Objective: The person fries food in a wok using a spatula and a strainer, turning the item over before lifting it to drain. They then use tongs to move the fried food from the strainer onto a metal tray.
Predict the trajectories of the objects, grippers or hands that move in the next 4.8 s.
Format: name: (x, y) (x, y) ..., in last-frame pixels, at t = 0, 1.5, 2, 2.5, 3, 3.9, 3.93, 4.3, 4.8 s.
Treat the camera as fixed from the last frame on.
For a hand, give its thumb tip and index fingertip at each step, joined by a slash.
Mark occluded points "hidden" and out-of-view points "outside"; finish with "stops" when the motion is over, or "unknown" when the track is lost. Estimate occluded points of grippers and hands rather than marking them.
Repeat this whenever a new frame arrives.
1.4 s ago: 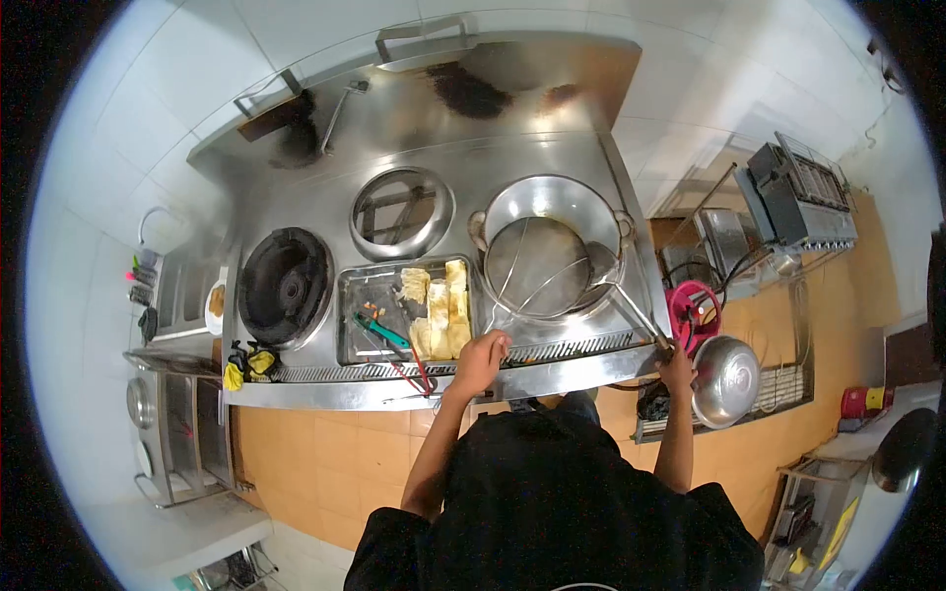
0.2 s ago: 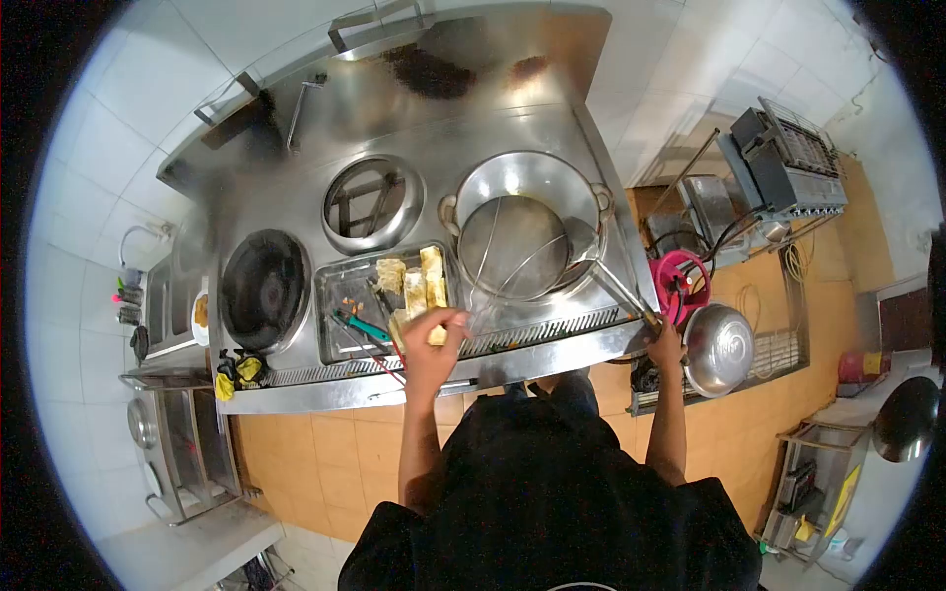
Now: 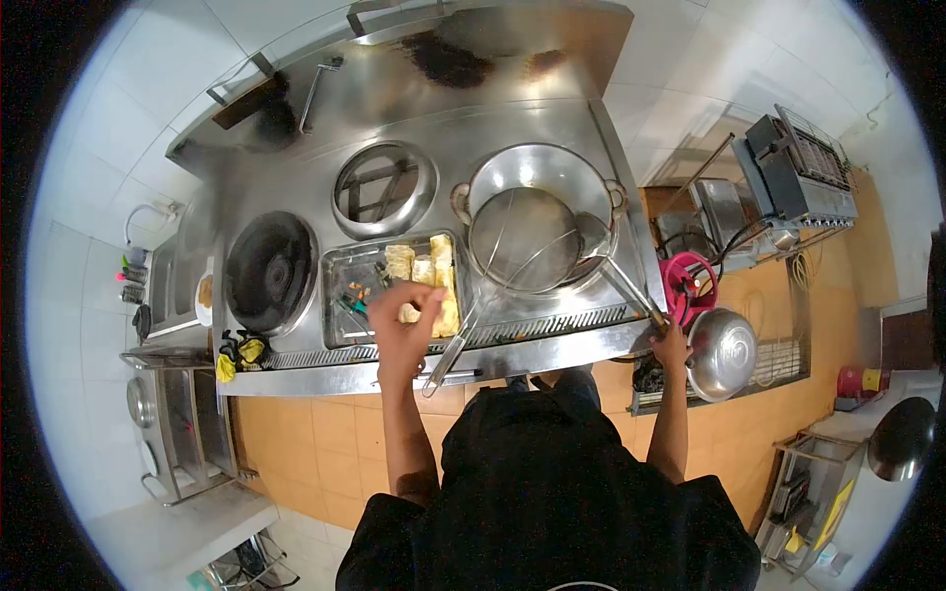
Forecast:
round wire mesh strainer: (519, 247) (494, 195) (511, 189) (494, 190) (473, 180) (500, 194) (501, 194) (502, 188) (477, 189)
metal spatula with wooden handle: (628, 285) (624, 245) (582, 266) (580, 270) (578, 271) (597, 263) (597, 263) (600, 268) (578, 262)
golden piece of fried food: hidden (540, 212) (520, 222) (514, 223) (509, 228) (538, 217) (538, 217) (538, 217) hidden
left hand: (437, 287)/(434, 298) (468, 294)/(466, 291) (480, 305)/(478, 295) (472, 300)/(469, 293) (460, 289)/(458, 288) (486, 296)/(480, 296) (487, 296)/(481, 296) (488, 295)/(483, 294) (475, 299)/(473, 299)
right hand: (652, 336)/(667, 312) (635, 287)/(635, 258) (592, 296)/(594, 273) (597, 306)/(596, 286) (587, 321)/(588, 294) (602, 306)/(608, 278) (602, 305)/(608, 279) (608, 303)/(612, 280) (605, 286)/(593, 269)

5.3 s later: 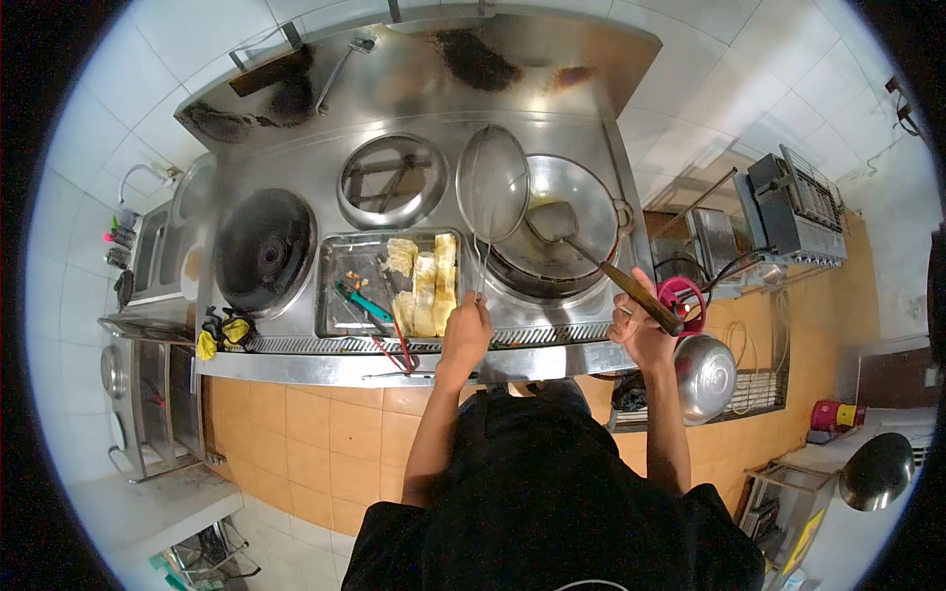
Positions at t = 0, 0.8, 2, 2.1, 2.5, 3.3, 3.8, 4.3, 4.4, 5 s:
round wire mesh strainer: (491, 192) (492, 191) (502, 201) stops
metal spatula with wooden handle: (599, 264) (632, 240) (620, 266) (623, 266) (624, 268) (626, 260) (612, 238) (643, 265) (644, 270) (615, 267)
right hand: (662, 303)/(638, 267) (683, 201)/(672, 232) (639, 289)/(651, 306) (634, 297)/(652, 311) (665, 273)/(666, 300) (658, 210)/(650, 242) (642, 166)/(642, 202) (652, 289)/(664, 295) (653, 318)/(672, 316) (629, 355)/(630, 351)

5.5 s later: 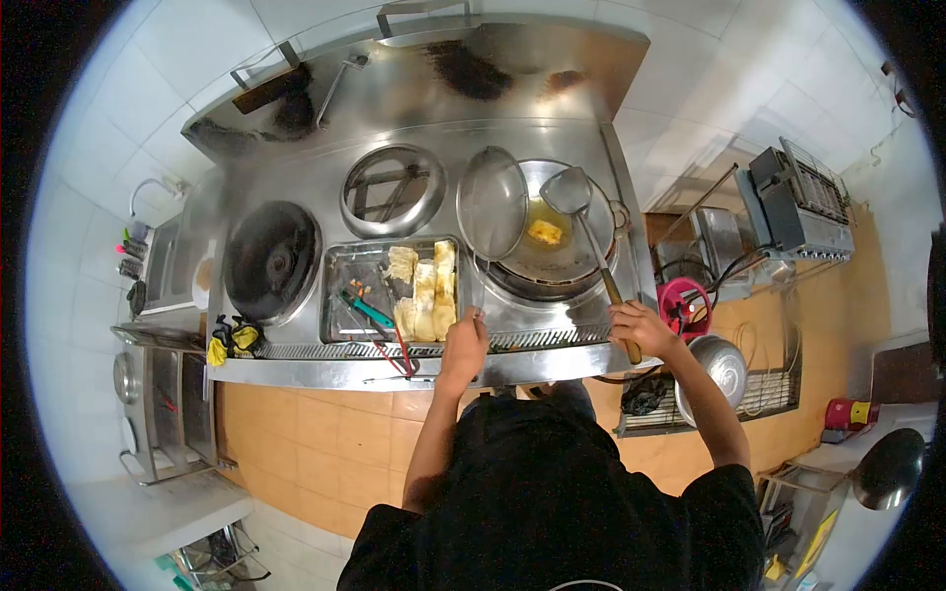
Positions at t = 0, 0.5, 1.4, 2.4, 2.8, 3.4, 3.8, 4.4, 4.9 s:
round wire mesh strainer: (491, 213) (487, 211) (495, 214) (521, 210) (529, 212) (539, 211) (546, 218) (533, 214) (536, 208)
metal spatula with wooden handle: (599, 257) (585, 252) (583, 262) (560, 268) (530, 267) (529, 269) (536, 274) (522, 277) (516, 276)
left hand: (479, 316)/(479, 315) (479, 318)/(480, 313) (480, 322)/(480, 316) (523, 309)/(519, 306) (549, 300)/(538, 302) (541, 312)/(540, 302) (547, 314)/(546, 304) (537, 312)/(533, 305) (531, 307)/(528, 301)
right hand: (617, 339)/(619, 334) (622, 335)/(608, 319) (611, 316)/(604, 307) (567, 355)/(583, 321) (537, 375)/(552, 327) (516, 388)/(543, 330) (519, 387)/(545, 333) (561, 391)/(562, 385) (497, 401)/(499, 404)

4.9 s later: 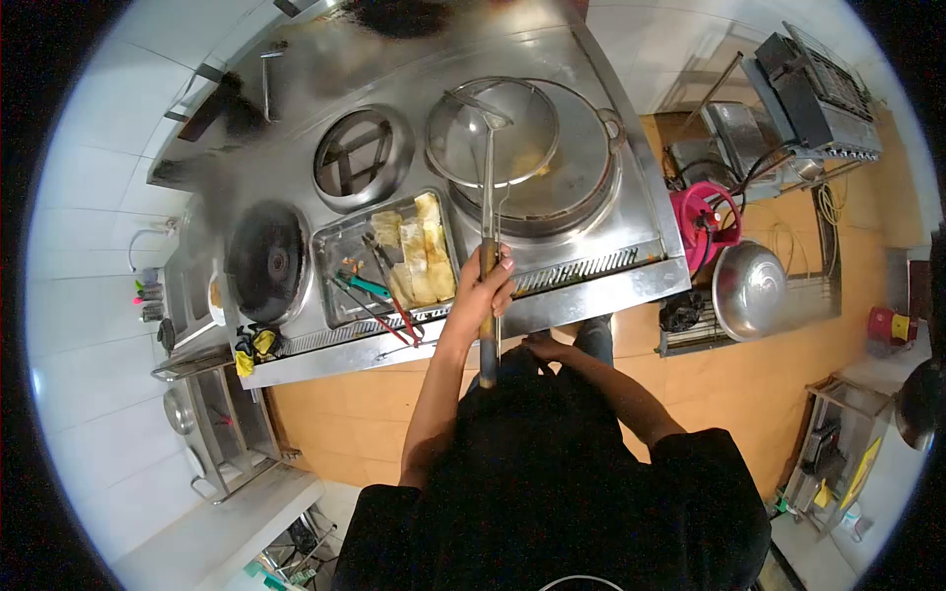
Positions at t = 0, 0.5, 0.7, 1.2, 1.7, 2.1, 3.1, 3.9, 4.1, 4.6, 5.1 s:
round wire mesh strainer: (492, 143) (505, 133) (504, 133) (500, 132) (501, 133) (500, 133) (517, 141) (555, 157) (557, 157) (555, 152) (567, 157)
metal spatula with wooden handle: (488, 226) (494, 217) (493, 216) (490, 217) (490, 217) (489, 217) (506, 226) (546, 234) (553, 235) (552, 229) (564, 230)
left hand: (511, 259)/(508, 251) (516, 259)/(514, 248) (515, 258)/(513, 248) (512, 257)/(511, 246) (511, 257)/(510, 246) (510, 256)/(509, 245) (530, 261)/(527, 252) (564, 265)/(557, 254) (569, 265)/(562, 254) (569, 258)/(563, 248) (577, 260)/(573, 251)
right hand: (516, 348)/(521, 350) (502, 350)/(508, 352) (503, 351)/(509, 353) (505, 352)/(511, 353) (504, 352)/(510, 353) (505, 351)/(511, 352) (530, 349)/(533, 346) (602, 340)/(597, 348) (602, 329)/(597, 341) (600, 330)/(595, 339) (607, 328)/(603, 341)

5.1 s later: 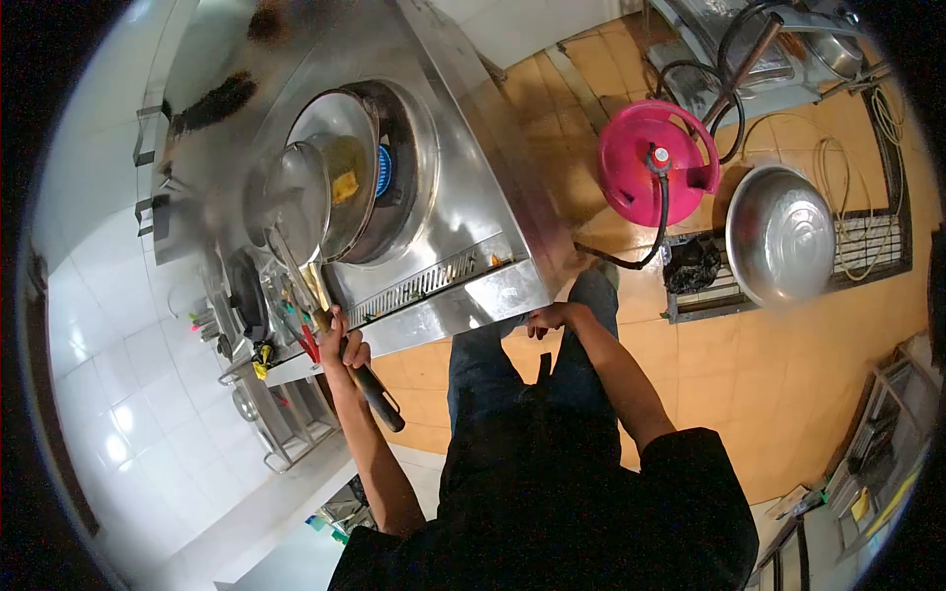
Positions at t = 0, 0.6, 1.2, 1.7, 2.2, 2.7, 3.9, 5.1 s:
round wire mesh strainer: (299, 211) (259, 213) (257, 216) (242, 207) (240, 221) (252, 235) (264, 229) (241, 244)
metal spatula with wooden handle: (307, 294) (276, 294) (300, 281) (291, 269) (309, 238) (337, 228) (322, 269) (326, 248)
golden piece of fried food: (344, 186) (344, 186) (344, 186) (344, 186) (344, 186) (344, 186) (321, 212) (300, 210)
left hand: (329, 318)/(333, 305) (307, 321)/(307, 307) (324, 327)/(323, 316) (309, 328)/(308, 313) (294, 315)/(298, 306) (307, 324)/(307, 307) (315, 322)/(315, 304) (296, 326)/(297, 309)
right hand: (525, 322)/(529, 334) (532, 369)/(539, 378) (342, 399)/(340, 361) (338, 370)/(331, 339) (346, 340)/(356, 331) (383, 322)/(378, 268) (350, 342)/(359, 291) (371, 324)/(358, 274)

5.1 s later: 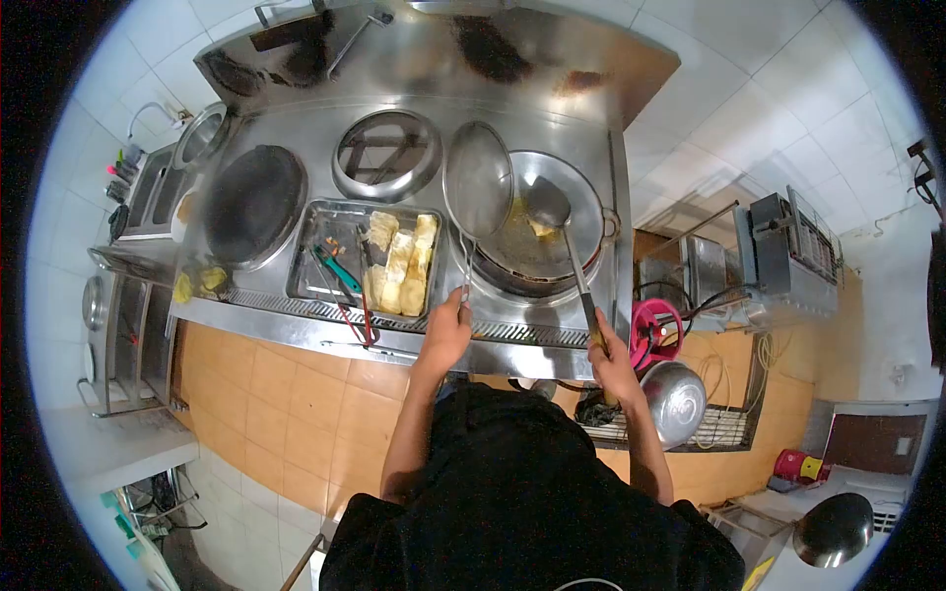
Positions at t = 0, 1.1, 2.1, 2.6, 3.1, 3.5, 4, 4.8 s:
round wire mesh strainer: (477, 189) (484, 198) stops

